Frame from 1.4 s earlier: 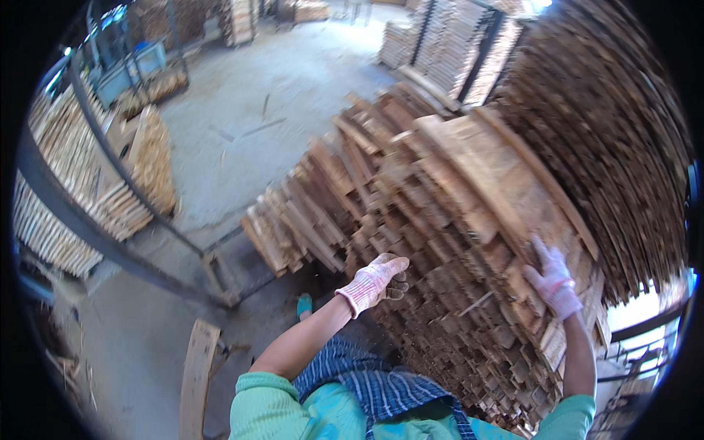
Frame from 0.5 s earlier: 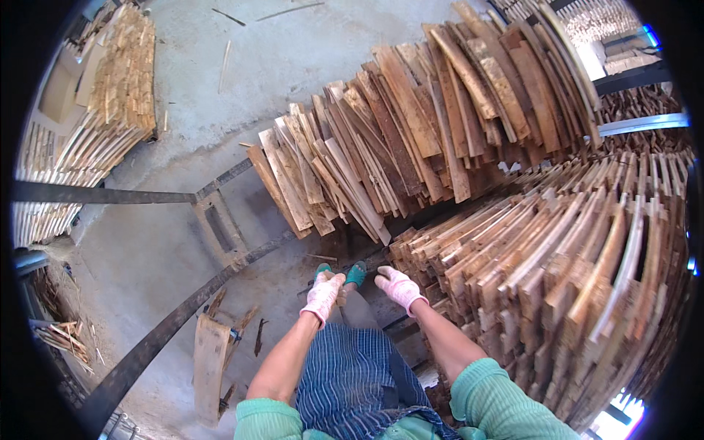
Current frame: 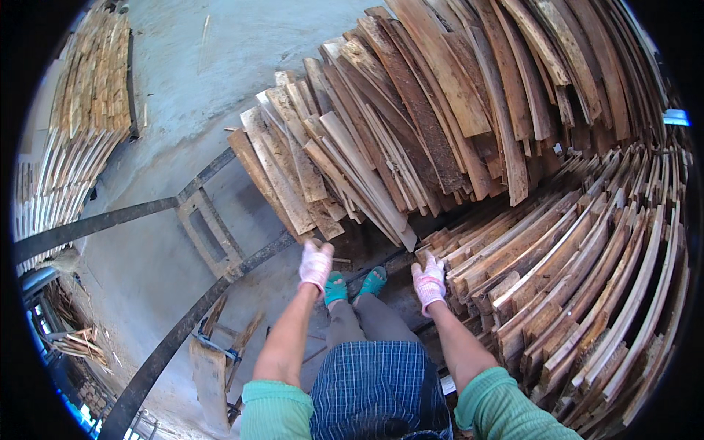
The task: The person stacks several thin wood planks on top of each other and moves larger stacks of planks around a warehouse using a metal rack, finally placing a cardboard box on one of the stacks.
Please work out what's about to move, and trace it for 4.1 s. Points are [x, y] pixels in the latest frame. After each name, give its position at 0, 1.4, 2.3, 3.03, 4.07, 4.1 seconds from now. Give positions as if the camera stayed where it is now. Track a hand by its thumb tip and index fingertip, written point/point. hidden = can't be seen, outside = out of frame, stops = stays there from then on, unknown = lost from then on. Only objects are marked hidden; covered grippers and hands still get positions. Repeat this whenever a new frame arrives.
pale narrow wood planks: [299, 137] [319, 163] [302, 152] [286, 225] [298, 328] [295, 335]
bundle of thin wood planks: [368, 181] [362, 183] [347, 182] [341, 270] [343, 324] [341, 328]
left hand: [328, 247]/[318, 244] [349, 208]/[337, 210] [330, 198]/[329, 199] [315, 275]/[321, 270] [302, 344]/[316, 325] [299, 349]/[313, 329]
right hand: [416, 263]/[426, 251] [396, 221]/[395, 225] [358, 199]/[366, 192] [354, 277]/[352, 267] [341, 305]/[328, 296] [341, 308]/[327, 298]

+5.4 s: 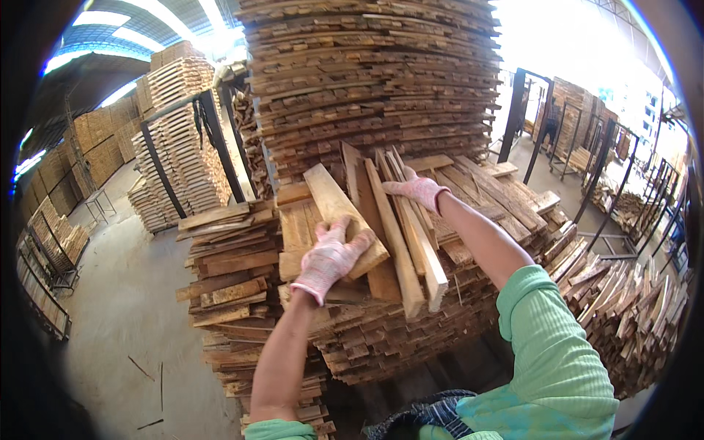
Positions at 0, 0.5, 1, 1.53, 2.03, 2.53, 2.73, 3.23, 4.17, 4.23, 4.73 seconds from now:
pale narrow wood planks: [343, 214] [295, 215] [275, 228] [282, 226] [299, 224] [304, 211] [322, 225] [284, 204] [296, 248] stops
bundle of thin wood planks: [405, 229] [429, 226] [406, 231] [406, 231] [406, 231] [393, 221] [374, 225] [372, 224] [423, 222] [430, 216] [430, 220]
long pale pinkish plank: hidden hidden [521, 186] [507, 201] [512, 199] stops
short pale plank: hidden hidden hidden hidden [450, 191] [396, 205] [378, 213] [371, 213] [523, 182] [527, 186] [507, 190]
left hand: [372, 234]/[346, 219] [343, 240]/[307, 214] [323, 249]/[291, 235] [327, 245]/[297, 230] [347, 239]/[312, 224] [330, 222]/[312, 212] [344, 239]/[316, 225] [301, 209]/[289, 203] [436, 227]/[391, 206] [441, 223]/[397, 201] [439, 222]/[405, 200]
right hand: [384, 187]/[408, 170] [423, 173]/[420, 178] [498, 181]/[493, 160] [482, 186]/[480, 179] [430, 175]/[427, 164] [368, 192]/[372, 185] [362, 191]/[367, 192] [344, 224]/[358, 194] [512, 185]/[509, 173] [515, 186]/[513, 175] [504, 195]/[494, 190]

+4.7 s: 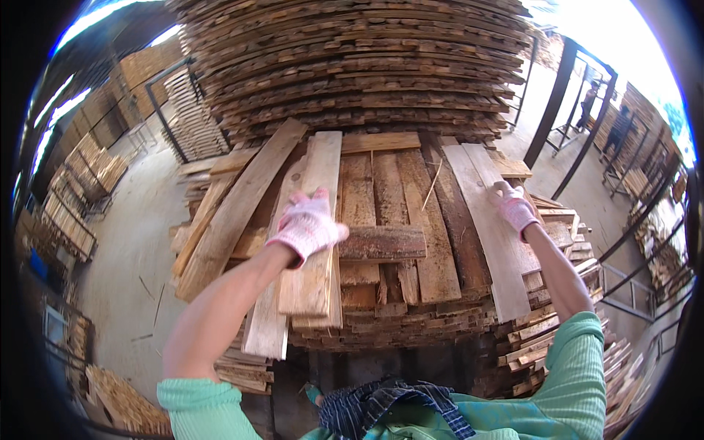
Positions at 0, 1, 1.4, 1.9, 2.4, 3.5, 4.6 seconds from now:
pale narrow wood planks: [202, 222] [202, 222] [242, 202] [244, 192] [229, 202] [283, 201] [221, 186]
bundle of thin wood planks: [311, 231] [275, 236] [443, 221] [530, 207] [516, 205] [534, 197] [522, 242]
left hand: [334, 234]/[306, 196] [297, 248]/[260, 197] [248, 231]/[224, 184] [236, 230]/[215, 185] [239, 218]/[222, 183] [303, 218]/[278, 182] [265, 187]/[247, 152]
right hand: [499, 207]/[488, 195] [264, 156]/[268, 170] [416, 152]/[413, 152] [507, 184]/[523, 162] [497, 173]/[509, 153] [509, 154]/[513, 129] [507, 168]/[506, 160]

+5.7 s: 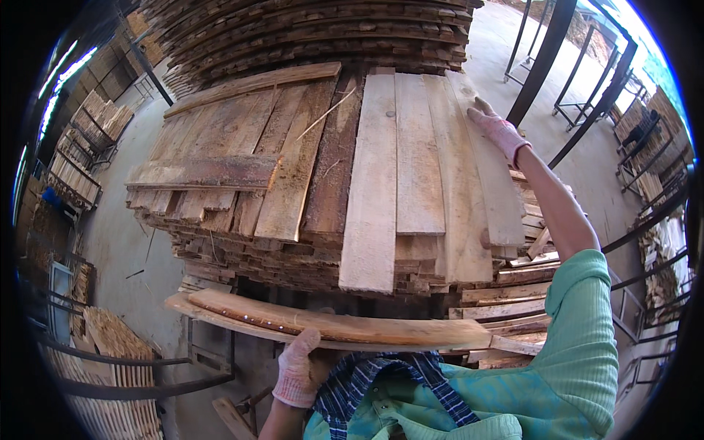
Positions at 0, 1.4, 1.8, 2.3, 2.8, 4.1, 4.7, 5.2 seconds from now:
pale narrow wood planks: [324, 327] [312, 277] [290, 261] [373, 113] [393, 129] [378, 87] [382, 83] [345, 82]
bundle of thin wood planks: [479, 170] [469, 145] [468, 156] [468, 156] [468, 156] [468, 156] [468, 156] hidden
left hand: [311, 332]/[327, 318] [301, 263]/[320, 252] [288, 242]/[309, 233] [283, 179]/[285, 156] [201, 200]/[219, 153] [204, 190]/[218, 149] [213, 180]/[224, 144] [215, 174]/[223, 137]
right hand: [471, 112]/[476, 101] [473, 112]/[471, 106] [421, 129]/[416, 105] [437, 162]/[419, 110] [361, 147]/[367, 110] [342, 108]/[330, 84] [361, 102]/[351, 79] [360, 90]/[351, 69]

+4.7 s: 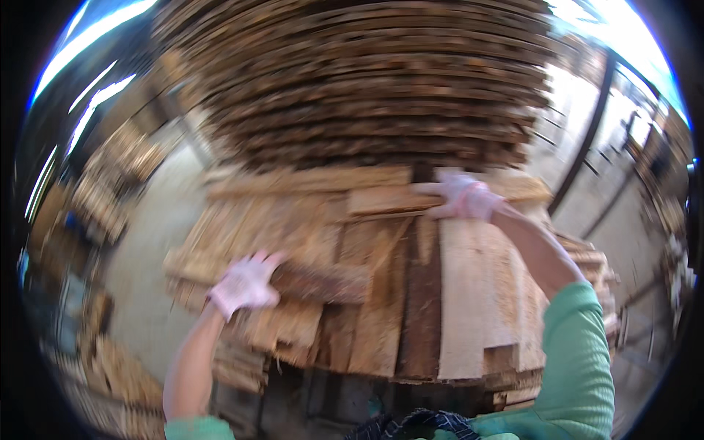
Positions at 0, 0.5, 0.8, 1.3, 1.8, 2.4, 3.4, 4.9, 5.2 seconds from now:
pale narrow wood planks: [451, 195] [422, 187] hidden hidden hidden hidden hidden [449, 189] [449, 189]
pair of yellowish planks: hidden hidden hidden [229, 355] [229, 355] [238, 355] [203, 357] [350, 358] [395, 353]
left hand: [271, 297]/[281, 255] [275, 292]/[279, 248] [259, 307]/[235, 272] [250, 383]/[248, 379] [267, 370]/[269, 371] [268, 365]/[273, 373] [232, 374]/[239, 372] [245, 308]/[230, 276] [251, 275]/[249, 250]
right hand: [430, 217]/[417, 187] [430, 205]/[419, 178] [288, 270]/[278, 241] [250, 279]/[231, 251] [269, 222]/[280, 214] [274, 286]/[286, 283] [218, 246]/[230, 247] [443, 376]/[405, 342] [407, 367]/[394, 316]

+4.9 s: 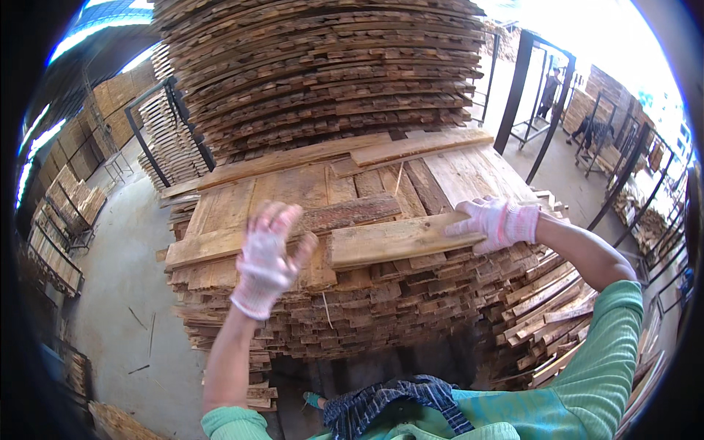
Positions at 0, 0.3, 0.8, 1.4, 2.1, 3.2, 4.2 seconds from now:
pair of yellowish planks: [424, 235] [444, 233] [462, 221] [456, 218] [379, 267] hidden hidden
left hand: [313, 237]/[297, 206] [281, 236]/[272, 215] [273, 238]/[272, 212] [296, 232]/[282, 211] [285, 354]/[274, 347] outside outside
right hand: [477, 252]/[442, 233] [449, 257]/[425, 220] [467, 245]/[444, 217] [479, 241]/[457, 213] [349, 279]/[320, 260] outside outside

